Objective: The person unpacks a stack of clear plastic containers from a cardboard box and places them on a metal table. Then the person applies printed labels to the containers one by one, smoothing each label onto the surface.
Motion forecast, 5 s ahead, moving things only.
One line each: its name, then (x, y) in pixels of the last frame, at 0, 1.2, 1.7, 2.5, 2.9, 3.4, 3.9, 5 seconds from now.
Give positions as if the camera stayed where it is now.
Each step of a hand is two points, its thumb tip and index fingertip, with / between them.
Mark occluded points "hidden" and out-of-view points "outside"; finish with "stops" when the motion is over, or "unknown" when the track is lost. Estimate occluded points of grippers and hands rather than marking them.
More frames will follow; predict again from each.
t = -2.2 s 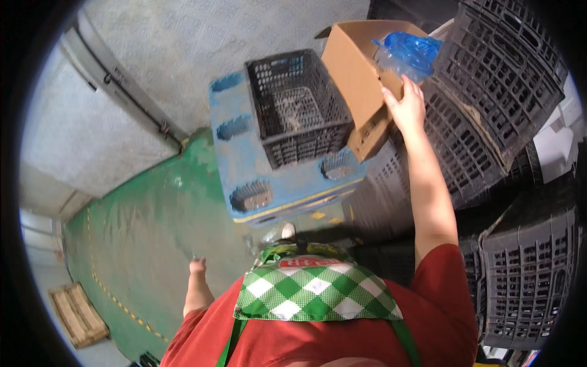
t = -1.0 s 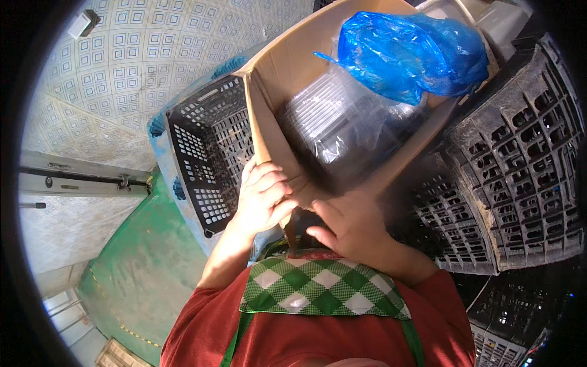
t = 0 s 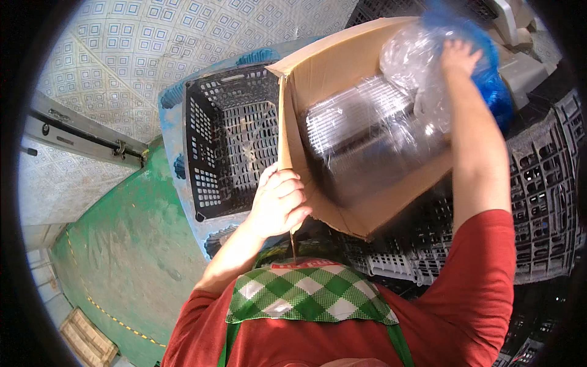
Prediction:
brown cardboard box: (371, 128) (374, 122) (379, 129) (389, 120) (383, 122) (393, 131) (377, 118) (362, 116)
bunch of blue and clear plastic bags: (445, 73) (442, 48) (487, 46) (265, 72) (239, 151) (234, 159) stops
stack of clear plastic containers: (394, 110) (394, 110) (394, 110) (394, 110) (394, 110) (394, 110) (372, 95) (376, 95)
clear plastic wrapping bag: hidden hidden hidden hidden hidden (404, 123) (373, 95) (376, 95)
left hand: (309, 213)/(301, 202) (318, 216)/(310, 204) (319, 214)/(315, 201) (358, 196)/(358, 170) (259, 188)/(249, 175) (312, 151)/(312, 124) (325, 165)/(313, 162) (321, 186)/(301, 189)
right hand: (450, 52)/(452, 41) (447, 52)/(452, 49) (468, 63)/(474, 66) (238, 96)/(237, 100) (249, 117)/(240, 97) (302, 150)/(313, 144) (377, 85)/(377, 86) (363, 112)/(367, 115)

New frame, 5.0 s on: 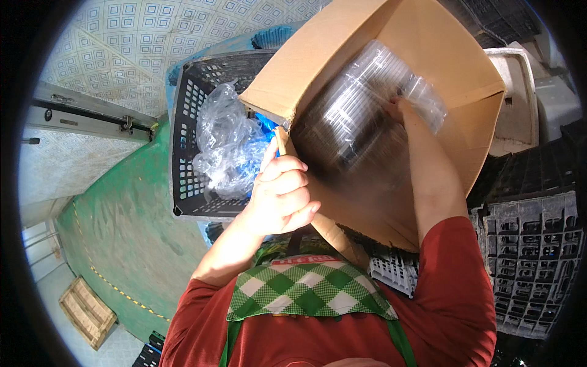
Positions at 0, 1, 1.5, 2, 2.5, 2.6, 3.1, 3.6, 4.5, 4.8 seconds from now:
brown cardboard box: (381, 124) (376, 148) (381, 139) (387, 159) (385, 166) (389, 169) (406, 210) stops
stack of clear plastic containers: (399, 87) (397, 87) (400, 84) (407, 94) (427, 117) (430, 121) (454, 131) (436, 122) (434, 138) (443, 136)
clear plastic wrapping bag: (399, 87) (397, 88) (400, 85) (410, 95) (431, 115) (434, 122) (456, 134) (432, 125) (427, 129) (436, 144)
left hand: (319, 204)/(295, 204) (309, 211)/(291, 212) (309, 216)/(291, 217) (300, 216)/(288, 216) (306, 212)/(296, 209) (309, 211)/(299, 209) (403, 142)/(431, 106) (398, 91)/(387, 107) (401, 88)/(399, 113) (375, 88)/(381, 109)
right hand: (383, 104)/(386, 107) (389, 92)/(398, 97) (393, 98)/(398, 102) (423, 78)/(423, 73) (466, 95)/(467, 91) (457, 119)/(456, 114) (417, 145)/(413, 143) (412, 136)/(425, 84) (442, 93)/(445, 84) (403, 155)/(404, 153)

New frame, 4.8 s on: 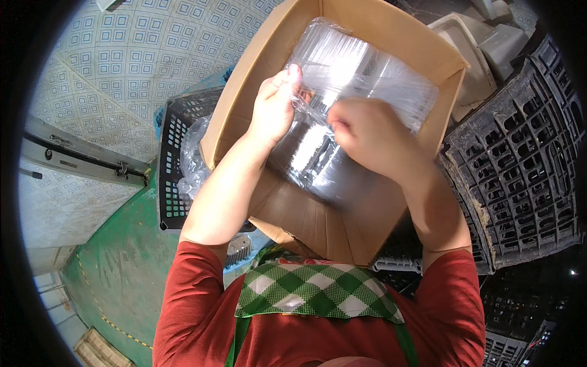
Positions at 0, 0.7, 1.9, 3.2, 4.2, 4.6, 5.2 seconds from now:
stack of clear plastic containers: (362, 83) (351, 91) (337, 81) (371, 366) (427, 348) (451, 342) (490, 296)
clear plastic wrapping bag: (353, 87) (356, 95) (346, 105) outside (425, 351) (450, 344) (491, 297)
left hand: (297, 67)/(311, 84) (321, 91)/(317, 96) (274, 113)/(293, 106) (268, 349)/(289, 327) (435, 322)/(433, 323) (464, 312)/(461, 312) (495, 271)/(490, 267)
right hand: (342, 116)/(343, 115) (364, 57)/(375, 59) (401, 36)/(414, 31) outside (409, 366)/outside (440, 358)/(444, 357) (486, 314)/(491, 313)

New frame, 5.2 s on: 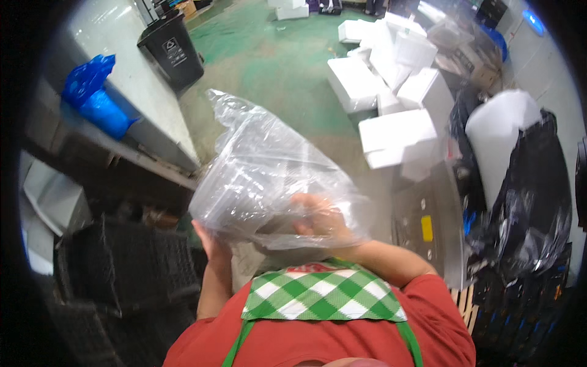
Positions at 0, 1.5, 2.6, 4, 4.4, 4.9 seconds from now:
stack of clear plastic containers: (266, 188) (272, 8) outside outside outside outside
clear plastic wrapping bag: (273, 179) (276, 9) outside outside outside outside
left hand: (192, 218)/(209, 203) (234, 17)/(242, 21) outside outside outside outside
right hand: (297, 220)/(295, 200) (280, 10)/(281, 10) outside outside outside outside

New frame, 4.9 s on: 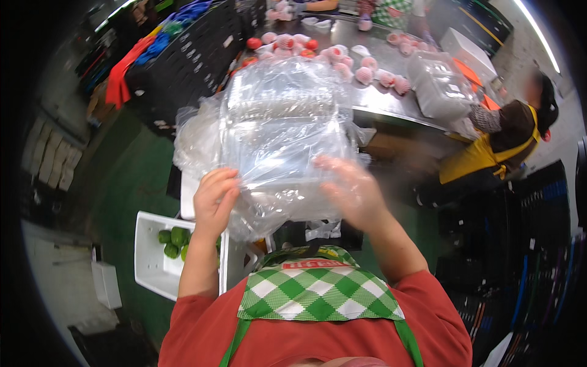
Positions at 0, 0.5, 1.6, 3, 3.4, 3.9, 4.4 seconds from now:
stack of clear plastic containers: (286, 138) (279, 134) (273, 140) (263, 145) (258, 149) (254, 132) (254, 132)
clear plastic wrapping bag: (284, 147) (261, 137) (261, 145) (259, 144) (254, 150) (248, 116) (231, 102)
left hand: (242, 193)/(239, 180) (183, 174)/(188, 164) (201, 206)/(194, 209) (198, 186)/(198, 180) (196, 177)/(196, 174) (215, 92)/(209, 94) (147, 112)/(147, 103)
right hand: (325, 185)/(323, 162) (293, 128)/(299, 85) (337, 201)/(334, 185) (326, 232)/(315, 223) (343, 175)/(341, 171) (266, 106)/(256, 78) (353, 78)/(347, 72)

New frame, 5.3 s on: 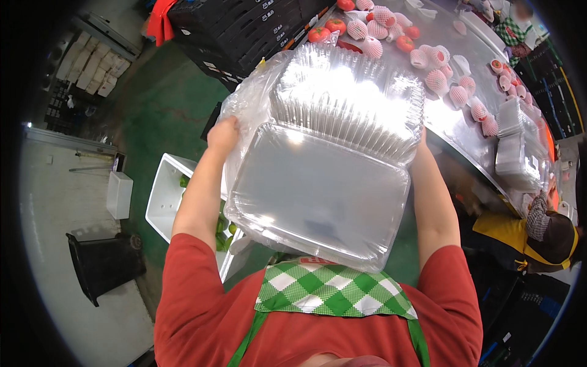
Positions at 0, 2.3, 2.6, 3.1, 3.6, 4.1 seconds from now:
stack of clear plastic containers: (330, 154) (301, 144) stops
clear plastic wrapping bag: (252, 115) (277, 210) stops
white strip of label backing paper: hidden (377, 240) (382, 238) (361, 281) (275, 319) (269, 303)
small printed label: hidden hidden hidden hidden (269, 250) (299, 112)
left hand: (235, 128)/(233, 118) (369, 217)/(371, 216) (381, 222)/(385, 222) (358, 243)/(359, 223) (280, 258)/(276, 239) (279, 258)/(280, 249)
right hand: (401, 111)/(399, 111) (376, 202)/(374, 199) (383, 190)/(373, 196) (367, 236)/(365, 229) (288, 256)/(291, 252) (313, 106)/(321, 107)

